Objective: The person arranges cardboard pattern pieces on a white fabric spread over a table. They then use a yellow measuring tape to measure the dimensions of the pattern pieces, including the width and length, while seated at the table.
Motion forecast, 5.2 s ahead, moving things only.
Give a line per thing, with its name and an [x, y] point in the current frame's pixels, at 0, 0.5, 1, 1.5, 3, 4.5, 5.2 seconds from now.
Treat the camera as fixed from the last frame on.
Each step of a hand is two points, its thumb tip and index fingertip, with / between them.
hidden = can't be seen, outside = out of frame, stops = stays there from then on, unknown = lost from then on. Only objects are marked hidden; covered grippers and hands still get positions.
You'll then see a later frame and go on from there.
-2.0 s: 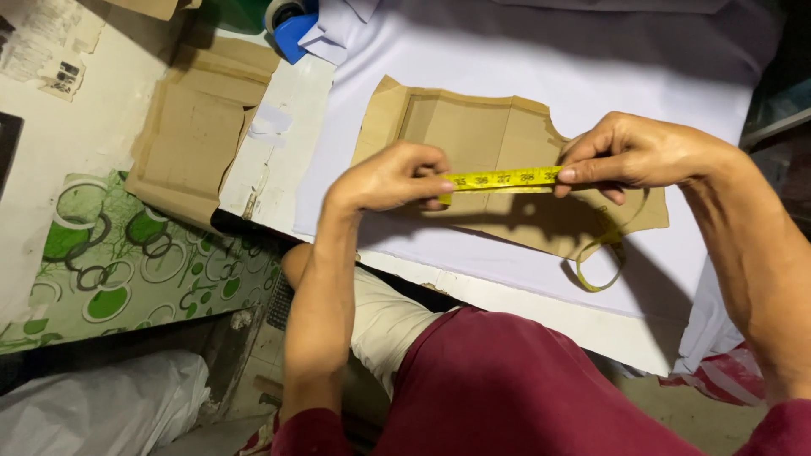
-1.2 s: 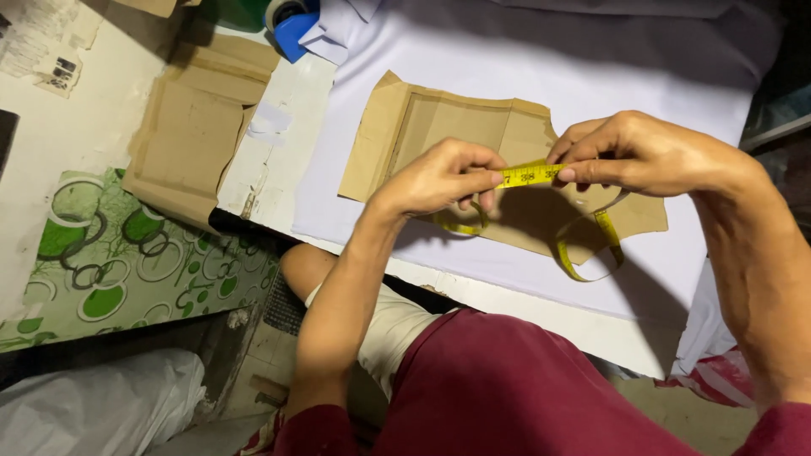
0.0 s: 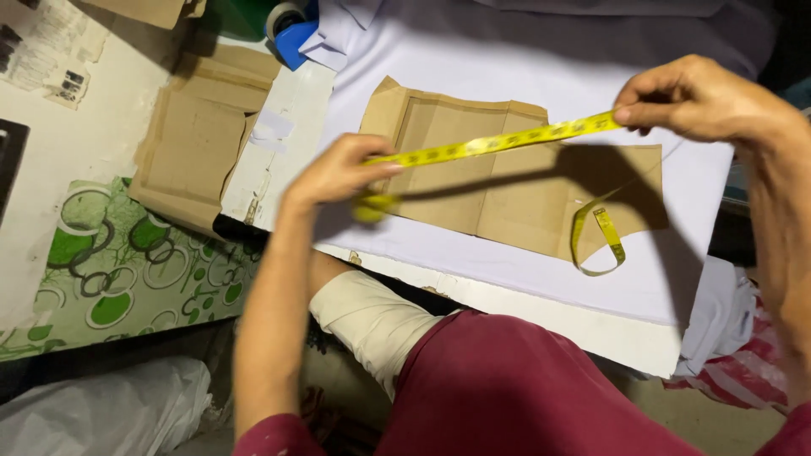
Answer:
yellow measuring tape: [507, 141] [484, 132] [468, 155] [465, 187] [458, 200] stops
left hand: [402, 169]/[399, 170] [312, 154]/[310, 161] [302, 155]/[297, 152] [309, 171]/[301, 168] [311, 186]/[312, 184] [308, 193]/[307, 189] [310, 192]/[310, 191]
right hand: [620, 119]/[614, 124] [636, 109]/[635, 115] [596, 153]/[601, 165] [575, 193]/[570, 202] [570, 215]/[567, 217] [549, 217]/[544, 203] [556, 217]/[546, 203]

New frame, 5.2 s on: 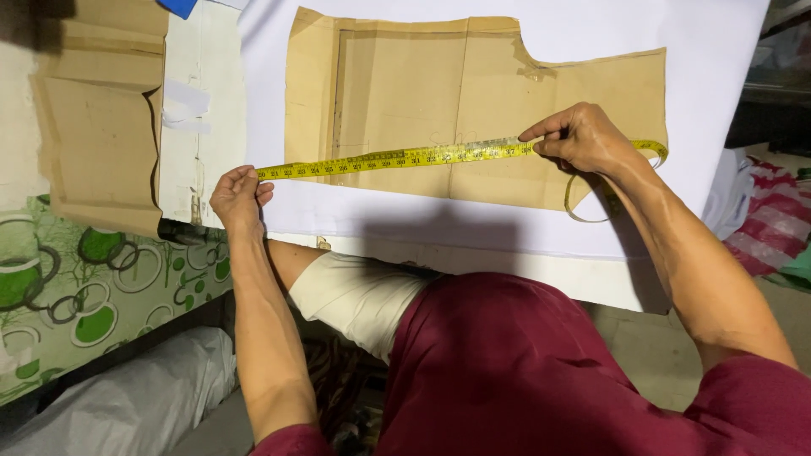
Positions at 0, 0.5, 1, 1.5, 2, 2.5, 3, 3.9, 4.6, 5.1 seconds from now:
yellow measuring tape: [418, 156] [413, 155] [433, 184] [477, 160] [423, 140] [424, 170] [429, 175] [404, 194] [390, 170] [399, 144]
left hand: [251, 171]/[250, 169] [252, 169]/[245, 164] [371, 138]/[356, 110] [374, 130]/[379, 125] [391, 126]/[388, 119] [355, 133]/[375, 122] [380, 152]/[396, 135] [391, 185]/[401, 180] [294, 204]/[302, 222] [303, 71]/[294, 77]
right hand: [539, 155]/[526, 140] [536, 146]/[522, 133] [379, 163]/[387, 141] [428, 120]/[429, 115] [423, 176]/[431, 177] [449, 192]/[452, 193] [454, 190]/[459, 196] [428, 210]/[430, 195] [368, 244]/[383, 249] [315, 174]/[327, 194]

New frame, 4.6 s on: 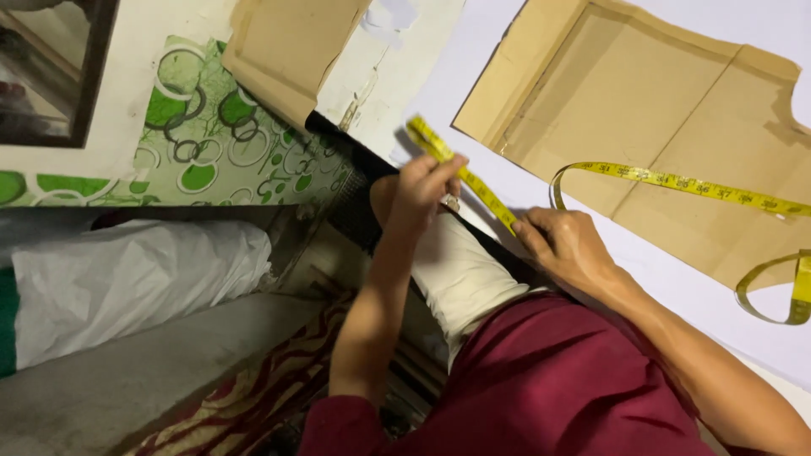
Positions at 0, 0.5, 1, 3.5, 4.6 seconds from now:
yellow measuring tape: [583, 167] [597, 146] [587, 152] [585, 152] [618, 156]
left hand: [463, 157]/[456, 178] [528, 34]/[518, 36] [541, 40]/[546, 25] [533, 17]/[523, 29] [524, 23]/[544, 9]
right hand: [519, 228]/[528, 240] [494, 138]/[500, 162] [475, 126]/[475, 140] [474, 123]/[469, 138] [472, 124]/[464, 144]

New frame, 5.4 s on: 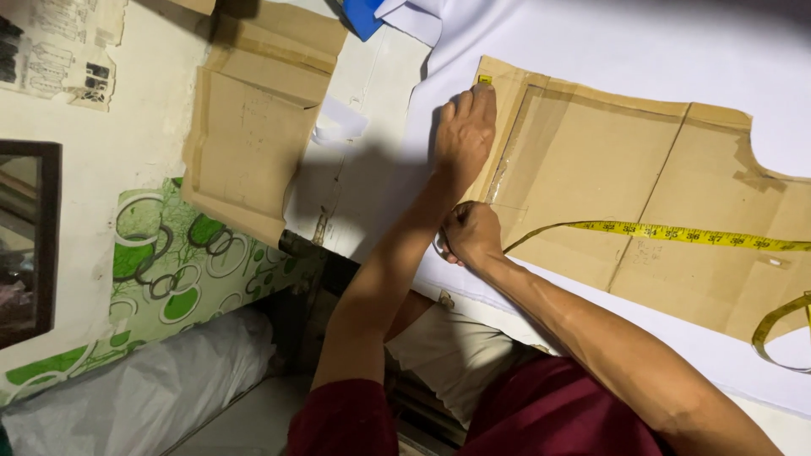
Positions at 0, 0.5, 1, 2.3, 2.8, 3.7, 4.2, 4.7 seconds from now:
yellow measuring tape: [608, 227] [568, 224] [551, 226] [593, 229] [561, 231] [617, 229] [688, 228] [697, 230]
left hand: [477, 116]/[488, 84] [464, 107]/[491, 88] [466, 107]/[479, 100] [462, 111]/[485, 87] [466, 104]/[483, 96] [470, 116]/[488, 87] [465, 124]/[483, 84] [463, 123]/[480, 88]
right hand: [455, 224]/[453, 238] [447, 216]/[443, 236] [440, 212]/[441, 235] [435, 215]/[440, 241] [438, 215]/[442, 239] [451, 229]/[438, 239] [562, 184]/[581, 128] [568, 194]/[583, 139]

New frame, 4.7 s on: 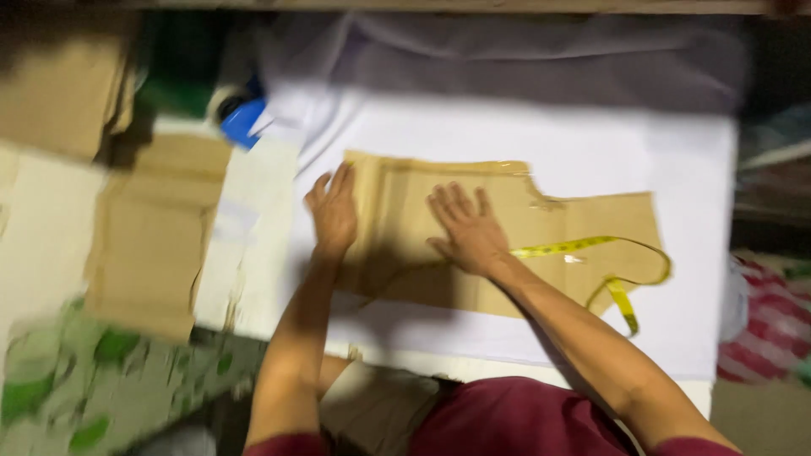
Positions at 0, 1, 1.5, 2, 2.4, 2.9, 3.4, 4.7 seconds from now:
yellow measuring tape: [539, 251] [449, 265] [446, 264] [443, 264] [442, 265] [442, 264] [441, 264] [450, 264]
right hand: [431, 242]/[430, 199] [430, 244]/[433, 203] [431, 242]/[434, 201] [431, 241]/[433, 200] [432, 241]/[435, 200] [433, 241]/[434, 200] [432, 241]/[434, 200] [361, 134]/[372, 129]

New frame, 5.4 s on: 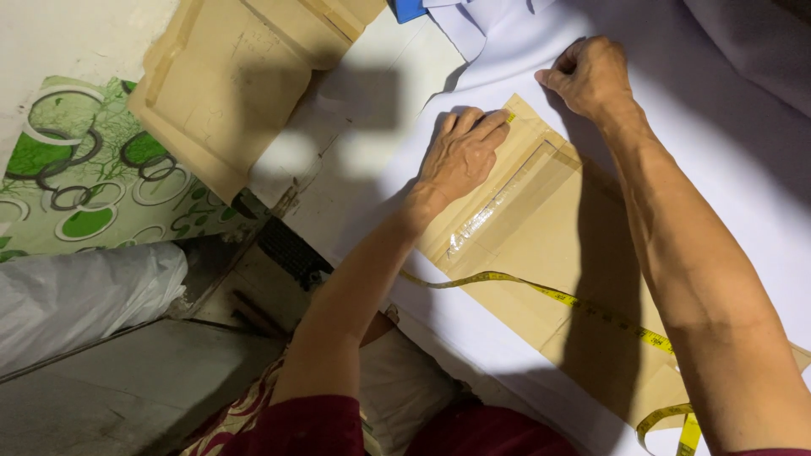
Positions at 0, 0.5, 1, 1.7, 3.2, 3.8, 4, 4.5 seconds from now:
yellow measuring tape: [558, 295] [559, 296] [559, 297] [652, 336] hidden hidden hidden hidden
left hand: [485, 147]/[504, 128] [487, 147]/[506, 128] [486, 147]/[506, 129] [492, 138]/[512, 126] outside outside outside outside
right hand: [537, 75]/[555, 81] [535, 75]/[553, 82] [536, 76]/[554, 83] [540, 286]/[560, 248] unknown

